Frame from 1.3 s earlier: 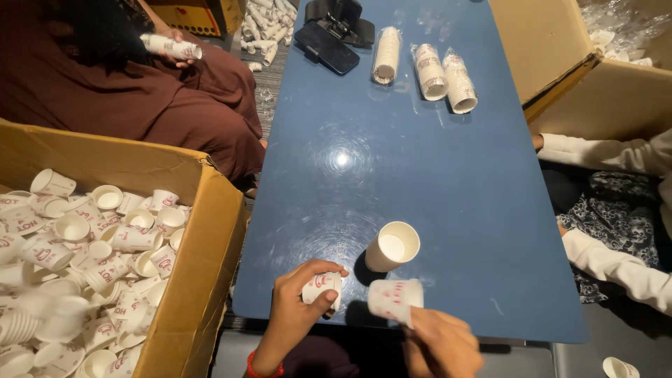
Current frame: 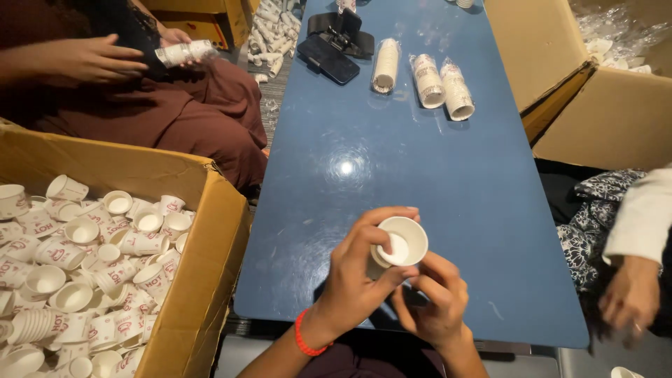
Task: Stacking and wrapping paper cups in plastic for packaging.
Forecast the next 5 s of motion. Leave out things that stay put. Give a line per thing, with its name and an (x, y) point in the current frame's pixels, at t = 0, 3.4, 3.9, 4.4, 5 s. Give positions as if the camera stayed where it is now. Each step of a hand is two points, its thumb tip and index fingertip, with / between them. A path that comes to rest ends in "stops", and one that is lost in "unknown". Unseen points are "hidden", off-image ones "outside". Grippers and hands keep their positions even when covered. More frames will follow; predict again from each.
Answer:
tall stack of paper cups: (393, 250) (350, 272) (348, 267) (379, 266) (536, 328)
clear plastic sleeve: hidden hidden (448, 244) (424, 206) (431, 209)
left hand: (410, 269)/(381, 242) (365, 270)/(335, 216) (364, 265)/(329, 214) (396, 287)/(355, 229) (447, 283)/(465, 256)

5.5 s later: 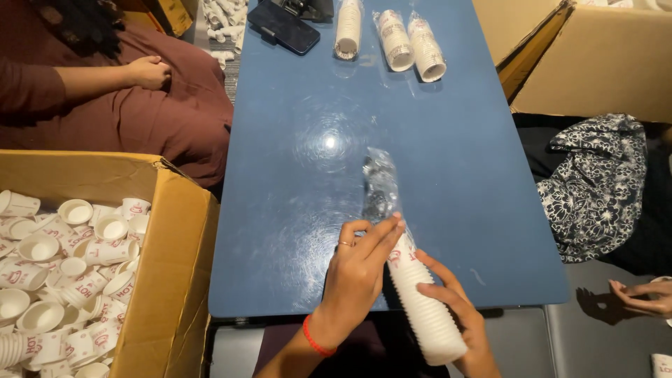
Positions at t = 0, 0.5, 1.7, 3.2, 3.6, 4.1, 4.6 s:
tall stack of paper cups: (424, 299) (400, 274) (385, 269) (359, 253) (365, 252) (361, 245) (345, 228)
clear plastic sleeve: (382, 194) (375, 204) (365, 208) (348, 234) (354, 243) (353, 238) (342, 226)
left hand: (382, 252)/(401, 224) (411, 291)/(424, 275) (373, 279)/(372, 279) (355, 287)/(349, 288) (372, 312)/(373, 311) (365, 302)/(361, 304) (352, 292)/(349, 292)
right hand: (428, 316)/(422, 289) (396, 302)/(431, 275) (381, 292)/(391, 245) (376, 295)/(386, 261) (390, 278)/(394, 264) (388, 277)/(393, 268) (377, 272)/(382, 270)

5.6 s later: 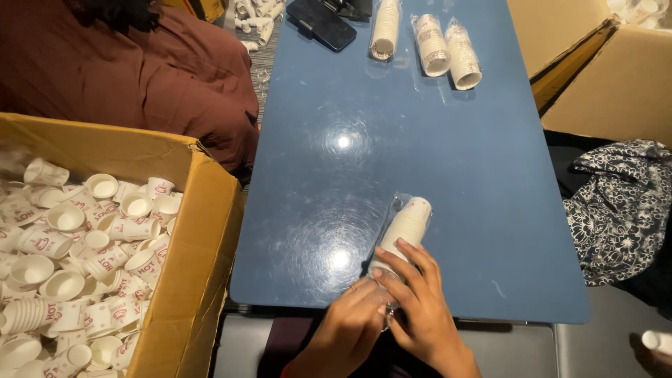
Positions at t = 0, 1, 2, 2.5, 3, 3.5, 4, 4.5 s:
tall stack of paper cups: (401, 239) (415, 286) (398, 292) (419, 120) (407, 40) stops
clear plastic sleeve: (400, 239) (415, 286) (400, 290) (419, 120) (407, 40) stops
bunch of clear plastic sleeves: hidden (50, 207) (50, 207) (50, 207) (50, 207) (50, 207) (50, 207) (408, 190)
left hand: (382, 311)/(391, 298) (433, 305)/(436, 297) (418, 318)/(383, 262) (304, 340)/(278, 304) unknown
right hand: (383, 301)/(386, 268) (416, 314)/(427, 308) (433, 294)/(459, 265) (406, 145)/(449, 86) (400, 188)/(402, 145) (410, 250)/(404, 228) (407, 258)/(404, 230) (351, 306)/(332, 266)

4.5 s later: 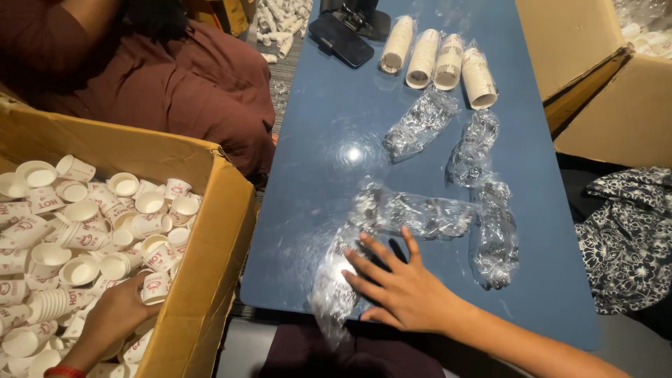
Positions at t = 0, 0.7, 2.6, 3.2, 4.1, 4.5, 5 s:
bunch of clear plastic sleeves: (425, 205) (445, 173) (442, 124) stops
handful of loose paper cups: (154, 289) (147, 287) hidden (368, 280) (333, 266) (330, 271) (324, 270)
white printed paper cup: hidden hidden hidden (417, 277) (417, 246) (409, 254) (409, 254)
white printed paper cup: hidden hidden hidden hidden (359, 298) (357, 300) (368, 313)
left hand: (139, 327)/(123, 304) (159, 298)/(130, 289) unknown
right hand: (360, 316)/(343, 276) (427, 249)/(445, 196) (403, 214)/(393, 184) (437, 270)/(418, 245) (414, 267)/(415, 256) (376, 301)/(373, 285) (393, 311)/(401, 294)

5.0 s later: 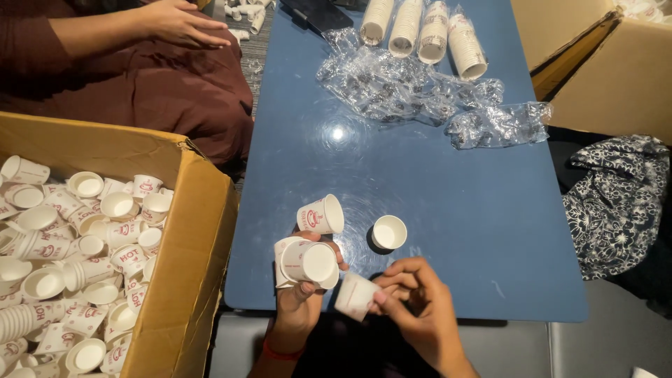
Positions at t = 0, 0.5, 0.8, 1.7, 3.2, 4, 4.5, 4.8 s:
handful of loose paper cups: (308, 257) (311, 257) (349, 291) (344, 277) (342, 272) (315, 315) hidden hidden
white printed paper cup: (357, 297) (396, 232) hidden hidden hidden hidden hidden hidden
white printed paper cup: hidden hidden hidden hidden hidden (315, 315) (416, 255) (391, 234)
left hand: (309, 282)/(313, 235) (315, 286)/(318, 237) (351, 329)/(365, 275) (366, 299)/(350, 249) (357, 277)/(353, 247) (309, 295)/(316, 277) (302, 324)/(277, 289) (177, 370)/(151, 344)
right hand: (382, 293)/(389, 275) (405, 255)/(394, 242) (393, 279)/(414, 251) (407, 269)/(400, 249) (386, 287)/(393, 277) (387, 263)/(397, 245) (426, 282)/(418, 267) (412, 258)/(391, 241)

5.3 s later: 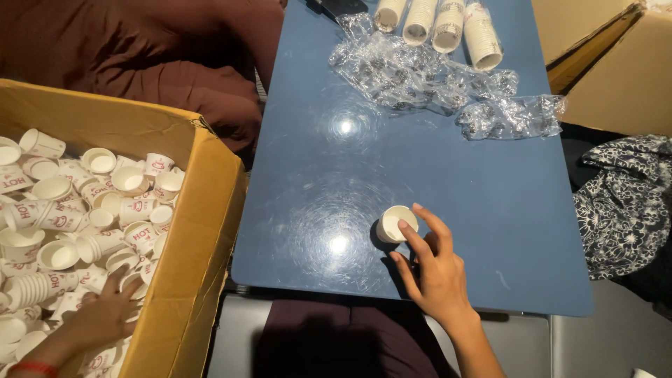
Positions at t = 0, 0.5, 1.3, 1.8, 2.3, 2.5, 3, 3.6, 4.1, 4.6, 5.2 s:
bunch of nested paper cups: hidden (127, 287) (118, 297) (187, 311) (294, 333) (311, 308) (338, 294) (337, 286) (358, 287) (359, 278) (337, 256)
white printed paper cup: hidden hidden hidden hidden hidden hidden hidden (421, 347) (403, 300) (390, 291) (460, 234)
left hand: (139, 316)/(138, 275) (170, 321)/(169, 289) (128, 316)/(124, 293) unknown
right hand: (397, 251)/(404, 222) (396, 253)/(406, 218) (396, 252)/(405, 217) (422, 263)/(429, 245) (428, 268)/(429, 258) (424, 283)/(426, 274) (362, 330)/(371, 314) (381, 362)/(430, 331) (398, 325)/(399, 300) (398, 313)/(392, 305) (468, 250)/(470, 244)

